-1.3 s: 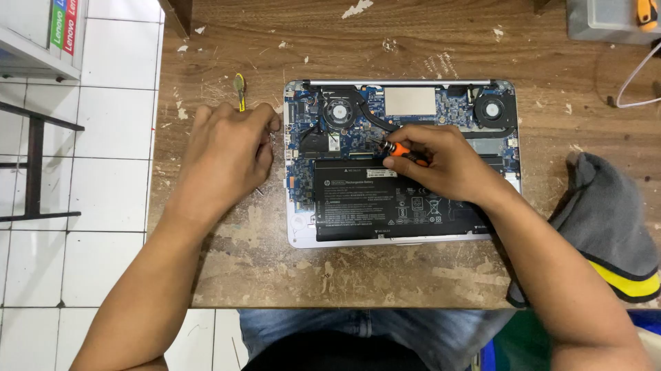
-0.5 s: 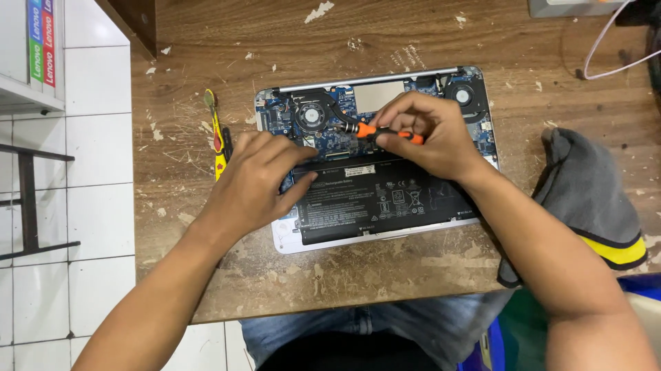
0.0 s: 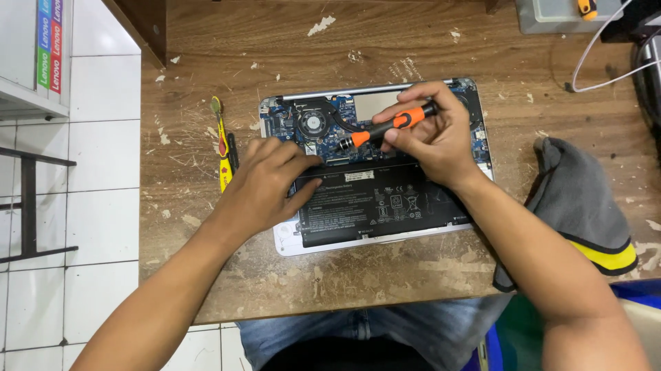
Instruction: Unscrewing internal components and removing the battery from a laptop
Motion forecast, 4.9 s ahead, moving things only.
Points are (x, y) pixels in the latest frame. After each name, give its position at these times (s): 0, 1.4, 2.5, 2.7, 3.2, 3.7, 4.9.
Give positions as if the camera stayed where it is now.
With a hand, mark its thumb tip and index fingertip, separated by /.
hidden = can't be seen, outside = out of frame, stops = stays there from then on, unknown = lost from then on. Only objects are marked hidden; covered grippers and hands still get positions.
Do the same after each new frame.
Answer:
orange and black precision screwdriver: (386, 127) (334, 138) stops
right hand: (387, 134)/(400, 99) (329, 145)/(347, 104) (324, 154)/(336, 119) (323, 154)/(336, 119) (322, 153)/(332, 120) (319, 154)/(327, 123) (320, 152)/(335, 117)

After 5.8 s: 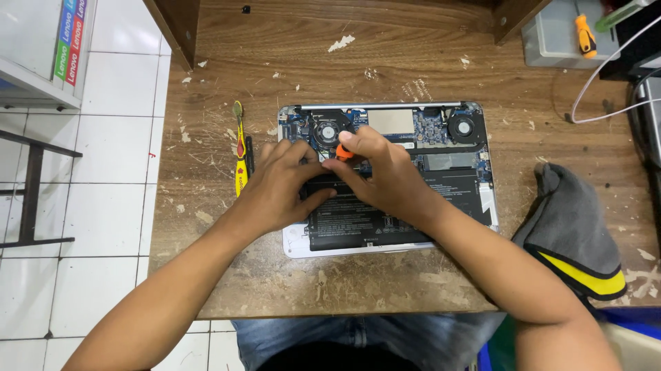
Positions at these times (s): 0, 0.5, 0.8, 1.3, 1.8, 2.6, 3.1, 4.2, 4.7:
left hand: (329, 196)/(327, 178) (332, 189)/(328, 172) (327, 177)/(322, 169) stops
right hand: (331, 164)/(343, 136) (331, 175)/(340, 134) (339, 164)/(341, 115) (334, 169)/(326, 127) (338, 165)/(329, 122) (335, 173)/(328, 141) (339, 171)/(331, 136) (334, 178)/(335, 140) (340, 172)/(340, 126)

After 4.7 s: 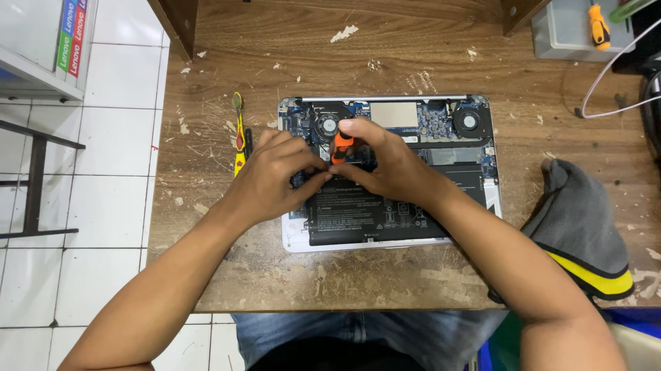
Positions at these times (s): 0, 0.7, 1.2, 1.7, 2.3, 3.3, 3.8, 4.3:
right hand: (340, 166)/(341, 119) (334, 165)/(331, 114) (333, 167)/(323, 125) (339, 163)/(327, 122) (337, 169)/(323, 133) (339, 165)/(329, 121) stops

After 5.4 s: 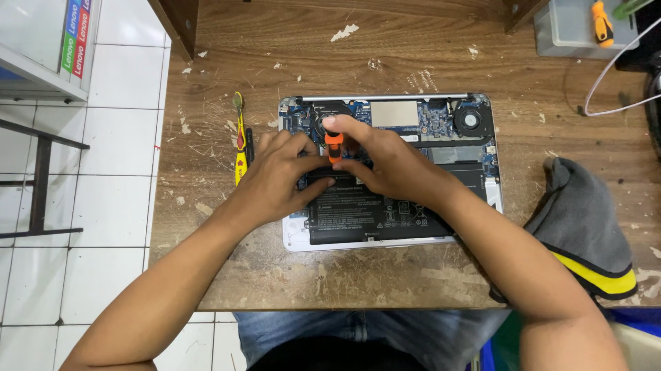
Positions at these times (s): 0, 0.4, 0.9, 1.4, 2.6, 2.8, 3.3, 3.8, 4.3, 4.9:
right hand: (334, 164)/(326, 113) (337, 167)/(330, 117) (337, 173)/(331, 125) (332, 166)/(329, 122) (334, 171)/(329, 125) (335, 165)/(327, 121) (336, 167)/(331, 128) (336, 172)/(331, 136) (337, 162)/(336, 125) (335, 167)/(334, 126)

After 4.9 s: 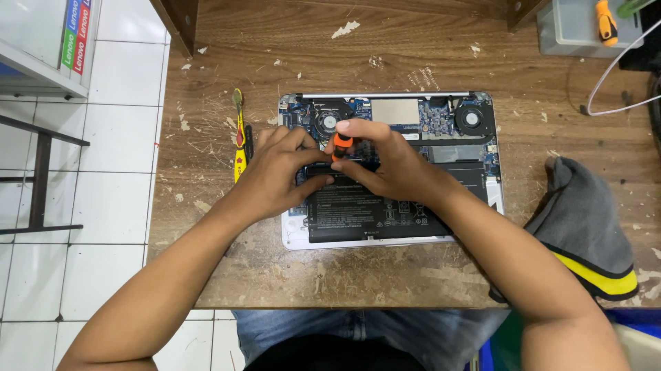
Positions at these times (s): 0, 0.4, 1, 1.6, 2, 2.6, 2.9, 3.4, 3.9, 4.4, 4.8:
right hand: (334, 164)/(334, 123) (337, 158)/(326, 123) (332, 168)/(327, 145) (338, 156)/(333, 118) (335, 162)/(328, 129) (337, 161)/(326, 130) (338, 157)/(337, 119) (339, 153)/(331, 116) (337, 154)/(334, 113) (336, 155)/(345, 115) (335, 163)/(342, 117)

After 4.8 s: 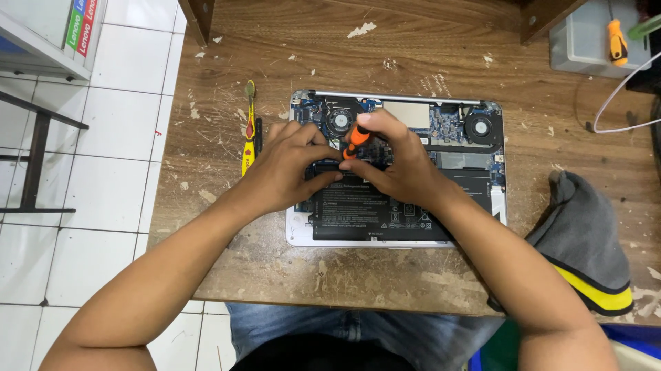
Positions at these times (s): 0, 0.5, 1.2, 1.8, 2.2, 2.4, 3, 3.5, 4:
right hand: (346, 161)/(359, 115) (354, 151)/(360, 102) (351, 156)/(355, 114) (351, 152)/(360, 110) (350, 155)/(360, 111) (350, 150)/(355, 107) (350, 152)/(355, 109) (348, 159)/(358, 120) (352, 157)/(348, 125)

